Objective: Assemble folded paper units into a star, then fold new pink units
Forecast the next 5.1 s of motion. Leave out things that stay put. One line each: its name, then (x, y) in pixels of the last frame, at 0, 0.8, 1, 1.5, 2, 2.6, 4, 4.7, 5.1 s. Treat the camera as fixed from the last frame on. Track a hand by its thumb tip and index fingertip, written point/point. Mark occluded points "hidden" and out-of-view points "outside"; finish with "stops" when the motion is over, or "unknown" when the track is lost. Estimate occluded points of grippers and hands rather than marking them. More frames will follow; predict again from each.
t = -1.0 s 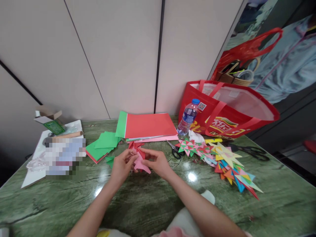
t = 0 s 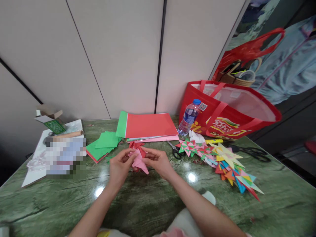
pink and red origami star assembly: (140, 161) (140, 160) (139, 161) (141, 160) (140, 161) (139, 163) (149, 151) stops
green folded paper unit: (108, 159) (108, 159) (108, 159) (108, 159) (108, 159) (108, 159) (117, 167) (126, 162) (135, 159)
left hand: (138, 154)/(136, 151) (140, 157)/(140, 159) (140, 158)/(139, 160) (139, 156)/(137, 155) (141, 156)/(138, 155) (144, 161)/(142, 165) (115, 157)/(114, 160) (127, 166)/(128, 155) (133, 155)/(131, 153)
right hand: (143, 161)/(141, 148) (143, 161)/(139, 152) (141, 163)/(139, 156) (143, 160)/(142, 150) (142, 161)/(144, 152) (139, 166)/(142, 160) (153, 148)/(155, 149) (151, 149)/(153, 150) (150, 150)/(151, 151)

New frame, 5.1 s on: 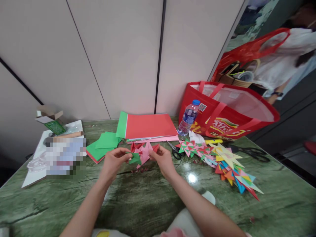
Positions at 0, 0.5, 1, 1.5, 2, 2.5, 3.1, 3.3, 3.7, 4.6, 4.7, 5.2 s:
green folded paper unit: (135, 159) (137, 160) (137, 160) (139, 163) (140, 164) stops
left hand: (133, 155)/(131, 153) (134, 156)/(133, 154) (134, 157)/(134, 155) (136, 157)/(135, 155) (138, 158)/(138, 155) (138, 158)/(137, 157) (138, 159)/(140, 157) (138, 158)/(140, 157) (137, 158)/(140, 157) (137, 158)/(139, 156) (138, 158)/(139, 156) (140, 159)/(138, 159)
right hand: (150, 151)/(151, 151) (147, 153)/(148, 156) (147, 153)/(149, 158) (143, 158)/(145, 161) (144, 158)/(144, 159) (144, 158)/(144, 158) (144, 159)/(144, 159) stops

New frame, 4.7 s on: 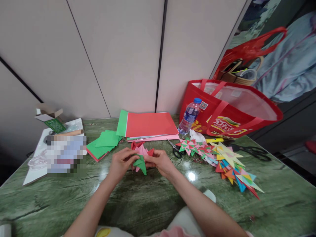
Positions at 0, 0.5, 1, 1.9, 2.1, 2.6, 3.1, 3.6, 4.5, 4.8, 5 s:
green folded paper unit: (141, 163) (140, 165) (141, 167) (142, 167) (142, 166) (143, 164) (141, 166) (141, 167) (141, 167) (138, 169) (137, 170)
left hand: (138, 157)/(140, 155) (141, 158)/(139, 158) (141, 161)/(138, 158) (141, 160)/(140, 160) (140, 159)/(140, 160) (139, 161)/(138, 158) (140, 158)/(136, 158) (140, 159)/(140, 158) (139, 159)/(140, 164) (141, 160)/(139, 165) (141, 158)/(136, 159)
right hand: (145, 157)/(145, 157) (144, 159)/(144, 159) (144, 159)/(144, 159) (144, 160)/(144, 160) (145, 159)/(145, 159) (145, 157)/(145, 156) (143, 161)/(144, 161) (143, 163)/(144, 160) (142, 163)/(147, 163) (141, 167)/(143, 164) (139, 168)/(145, 163)

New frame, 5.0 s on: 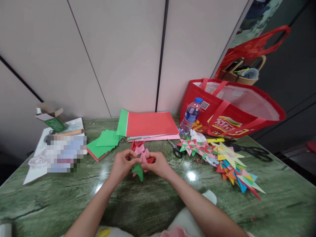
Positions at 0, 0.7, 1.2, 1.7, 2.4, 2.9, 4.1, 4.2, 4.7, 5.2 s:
pink and red origami star assembly: (145, 157) (146, 156) (146, 156) (146, 156) (146, 158) (145, 158) (151, 153) (153, 151) (156, 150) (153, 153)
green folded paper unit: (138, 170) (139, 166) (138, 165) (138, 165) (138, 166) (139, 161) (147, 149) (149, 147) (152, 145) (148, 149)
left hand: (141, 158)/(137, 159) (140, 156)/(140, 152) (144, 159)/(138, 165) (143, 157)/(140, 163) (142, 157)/(141, 161) (87, 143)/(63, 134) (119, 144)/(119, 142) (139, 156)/(139, 155) (141, 161)/(143, 152) (143, 160)/(147, 153)
right hand: (140, 168)/(146, 163) (140, 165)/(146, 164) (140, 166)/(146, 164) (140, 162)/(144, 162) (141, 161)/(143, 161) (141, 160)/(143, 161) (150, 149)/(151, 151) (152, 147)/(153, 149) (155, 146)/(156, 147) (152, 148)/(152, 150)

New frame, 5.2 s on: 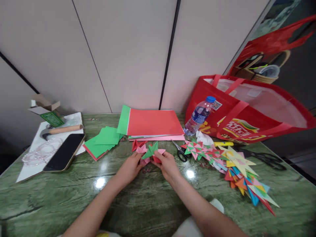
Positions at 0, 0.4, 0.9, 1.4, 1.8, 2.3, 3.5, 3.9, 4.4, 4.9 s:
pink folded paper unit: (142, 149) (141, 151) (143, 157) (139, 156) (137, 154) (140, 158) (143, 158) (144, 159) stops
left hand: (145, 163)/(149, 154) (146, 163)/(143, 160) (149, 161)/(144, 160) (142, 155)/(142, 152) (137, 151)/(132, 145) (143, 156)/(139, 150) (143, 156)/(139, 148) (144, 156)/(140, 153) stops
right hand: (155, 150)/(155, 152) (152, 152)/(151, 152) (155, 150)/(154, 150) (157, 148)/(157, 149) (153, 151)/(155, 152) (152, 151)/(154, 152) (150, 154)/(151, 155) stops

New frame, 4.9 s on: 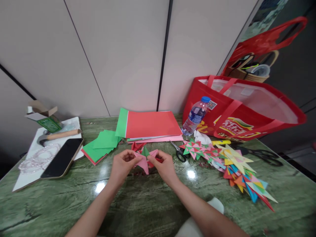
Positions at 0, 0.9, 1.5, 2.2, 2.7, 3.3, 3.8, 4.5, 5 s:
right hand: (148, 157)/(149, 159) (149, 156)/(150, 159) (148, 156)/(149, 159) (145, 162)/(150, 162) (145, 162)/(150, 162) (148, 159)/(149, 159) (147, 159)/(150, 160) (145, 162)/(148, 163) (145, 163)/(147, 161)

